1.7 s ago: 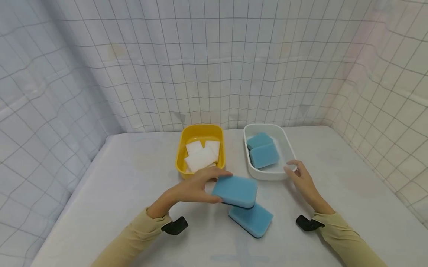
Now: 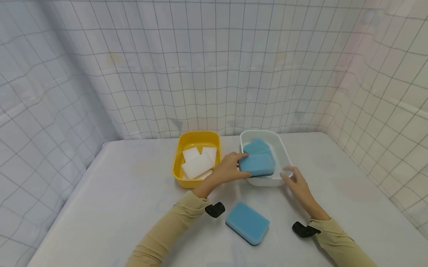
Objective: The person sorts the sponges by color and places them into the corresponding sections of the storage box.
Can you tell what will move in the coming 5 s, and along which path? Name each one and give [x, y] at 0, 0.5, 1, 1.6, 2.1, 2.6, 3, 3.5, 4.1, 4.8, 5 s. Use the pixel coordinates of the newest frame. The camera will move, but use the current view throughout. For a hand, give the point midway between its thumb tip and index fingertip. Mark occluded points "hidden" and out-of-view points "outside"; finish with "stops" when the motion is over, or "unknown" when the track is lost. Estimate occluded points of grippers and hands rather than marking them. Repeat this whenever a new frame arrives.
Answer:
blue sponge with dark underside: [257, 165] [264, 165] [267, 164] [266, 167] stops
left hand: [243, 164] [251, 164] [253, 163] [253, 160] [246, 163] [241, 172] [239, 180] [238, 191] [235, 211] [233, 217] [233, 218]

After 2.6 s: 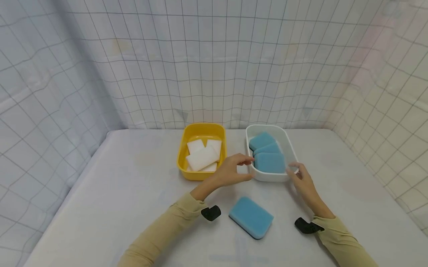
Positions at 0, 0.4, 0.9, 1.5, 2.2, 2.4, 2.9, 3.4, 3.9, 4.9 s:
blue sponge with dark underside: [251, 217] [251, 217] [251, 217] [251, 217] [251, 217] [252, 218] [253, 217] [255, 205] [263, 174] [269, 142]
left hand: [247, 167] [245, 175] [243, 186] [239, 206] [236, 212] [237, 212] [238, 210] [238, 197] [247, 172] [254, 142]

